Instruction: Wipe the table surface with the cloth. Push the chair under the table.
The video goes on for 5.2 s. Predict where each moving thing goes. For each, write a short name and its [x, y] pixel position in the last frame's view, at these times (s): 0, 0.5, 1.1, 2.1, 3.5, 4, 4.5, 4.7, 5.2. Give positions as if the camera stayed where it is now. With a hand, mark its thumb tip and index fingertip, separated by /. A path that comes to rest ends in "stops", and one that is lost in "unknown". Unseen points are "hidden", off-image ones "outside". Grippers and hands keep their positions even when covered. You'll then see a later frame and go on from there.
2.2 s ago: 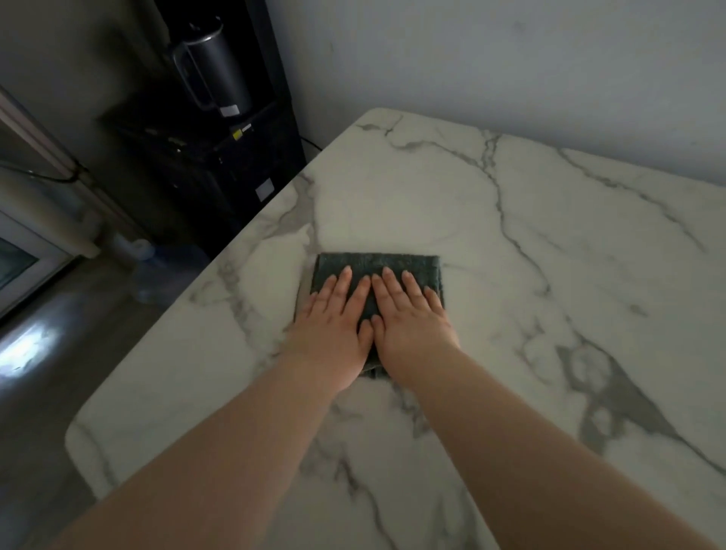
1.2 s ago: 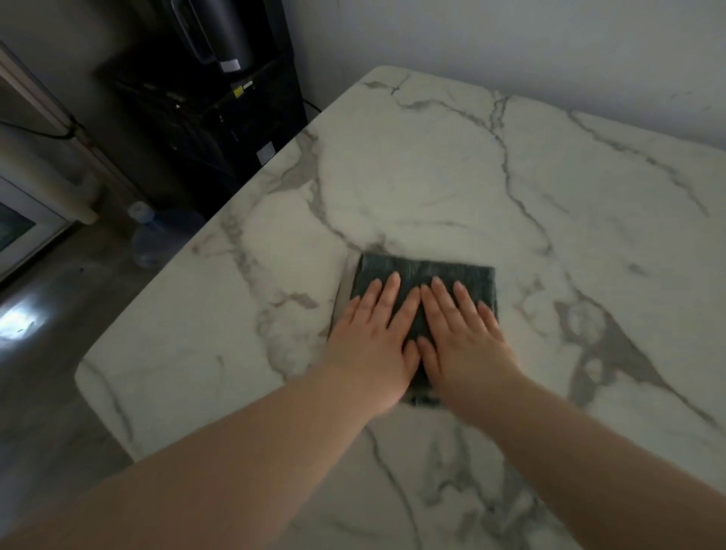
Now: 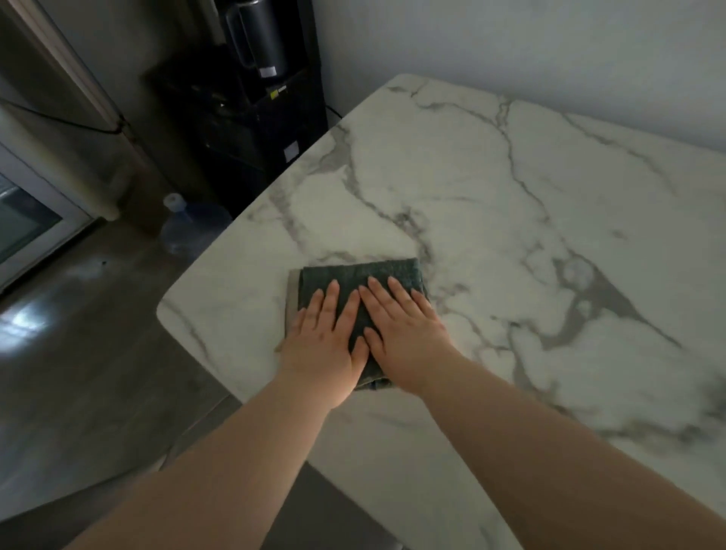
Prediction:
folded dark green cloth: [356, 321] [593, 547] [672, 332] outside outside stops
left hand: [365, 329]/[353, 283] outside/[576, 526] [670, 335]/[686, 291] outside/[725, 519] unknown
right hand: [366, 323]/[364, 284] outside/[614, 525] [695, 333]/[701, 299] outside unknown

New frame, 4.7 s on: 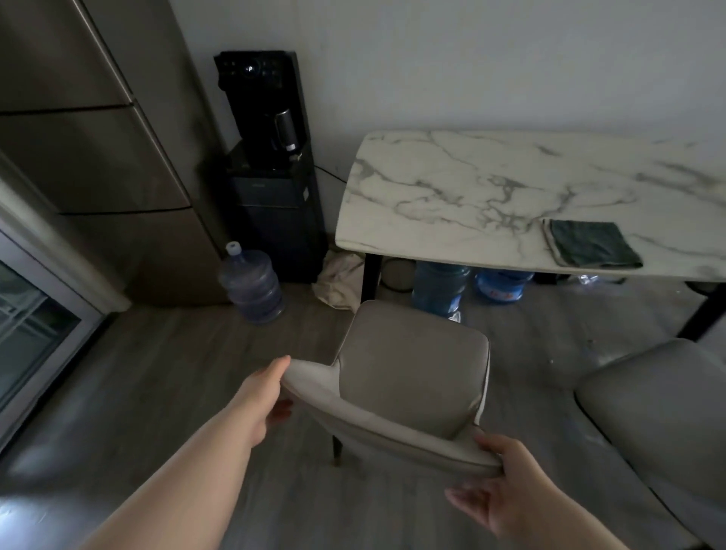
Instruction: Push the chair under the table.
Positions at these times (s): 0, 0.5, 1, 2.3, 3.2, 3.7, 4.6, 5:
gray padded dining chair: [397, 399] [415, 392] [459, 357] [453, 312] [463, 311] stops
gray padded dining chair: [664, 425] [664, 425] [664, 425] [664, 425] [664, 425] [664, 425] outside [699, 414]
left hand: [290, 355]/[288, 372] [332, 372]/[326, 369] [399, 334]/[393, 334] [404, 266]/[400, 266] [438, 208]/[414, 188] outside outside outside
right hand: [465, 441]/[456, 456] [522, 435]/[510, 433] [582, 356]/[576, 355] [544, 280]/[539, 284] [576, 258]/[576, 276] outside outside outside

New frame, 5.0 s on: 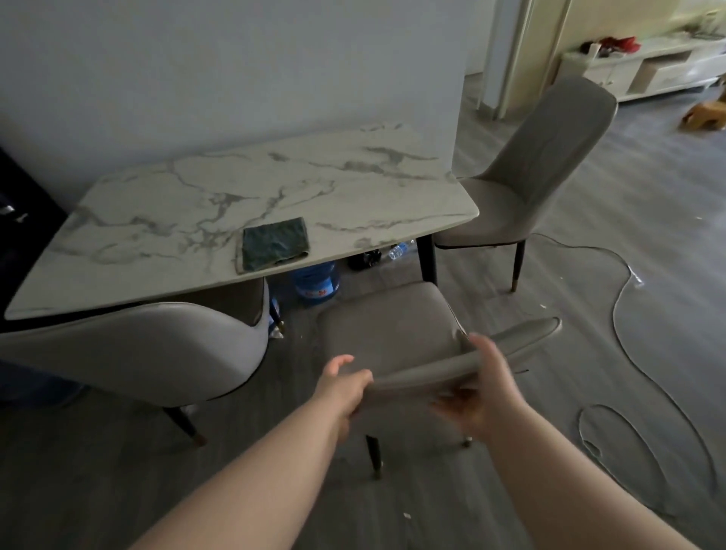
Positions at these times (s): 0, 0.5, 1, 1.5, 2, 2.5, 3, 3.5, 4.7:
gray padded dining chair: [414, 361] [414, 359] [398, 356] [371, 305] [353, 285] [321, 291] [323, 292] [326, 294] [389, 230]
left hand: [370, 375]/[356, 355] [349, 373]/[348, 399] [321, 386]/[329, 382] [298, 309]/[298, 304] [275, 272]/[278, 269] [242, 260]/[246, 264] [243, 271]/[244, 273] [235, 270]/[241, 277] [580, 122]/[584, 127]
right hand: [460, 337]/[445, 360] [522, 311]/[518, 350] [489, 311]/[480, 315] [439, 254]/[432, 257] [401, 227]/[396, 229] [365, 228]/[361, 233] [365, 246]/[361, 254] [371, 249]/[372, 259] [654, 101]/[644, 105]

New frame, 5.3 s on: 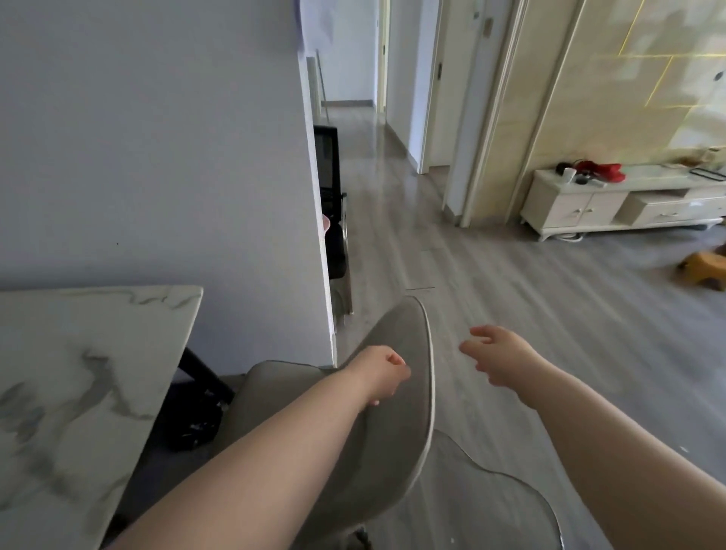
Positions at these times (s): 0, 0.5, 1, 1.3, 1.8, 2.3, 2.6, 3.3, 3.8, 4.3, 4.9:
gray padded dining chair: [357, 437] [350, 407] [331, 436] [323, 453] [273, 440] [235, 434] [227, 428] [233, 418] [236, 411] [228, 436] [228, 436]
left hand: [404, 366]/[408, 368] [380, 363]/[370, 377] [367, 467]/[378, 472] [372, 515]/[373, 517] [276, 478]/[283, 475] [210, 470]/[217, 471] [195, 458]/[195, 479] [214, 444]/[222, 445] [220, 433]/[231, 437] [173, 488]/[160, 510] outside
right hand: [457, 341]/[467, 330] [396, 297]/[401, 304] [391, 330]/[388, 333] [373, 343]/[367, 345] [311, 327]/[311, 324] [249, 325]/[248, 327] [234, 316]/[235, 314] [239, 312]/[252, 318] [245, 307]/[254, 310] [220, 296]/[213, 285] outside

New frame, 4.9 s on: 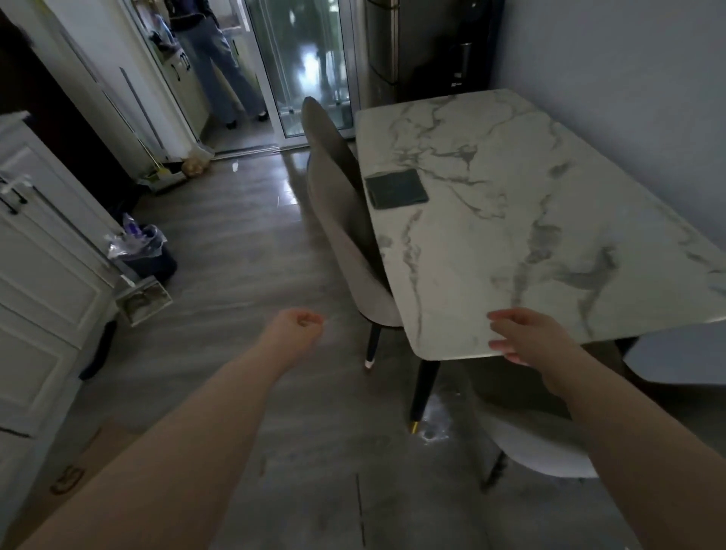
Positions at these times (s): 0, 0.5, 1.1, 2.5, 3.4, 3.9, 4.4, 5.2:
gray padded dining chair: [331, 142] [331, 142] [331, 142] [331, 142] [318, 142] [319, 142] [315, 140] [305, 135]
gray padded dining chair: [357, 249] [357, 249] [357, 249] [357, 249] [333, 206] [329, 206] [322, 199] [303, 176]
left hand: [319, 331]/[323, 328] [329, 201]/[335, 200] [370, 158]/[376, 161] [298, 141]/[305, 143] [320, 122]/[319, 126] [322, 124]/[319, 124] [316, 123]/[312, 123] [316, 118]/[310, 99]
right hand: [492, 324]/[486, 319] [401, 228]/[399, 226] [392, 204]/[394, 200] [303, 193]/[311, 215] [317, 163]/[313, 161] [318, 170]/[321, 177] [316, 171]/[323, 185] [312, 166]/[313, 178]

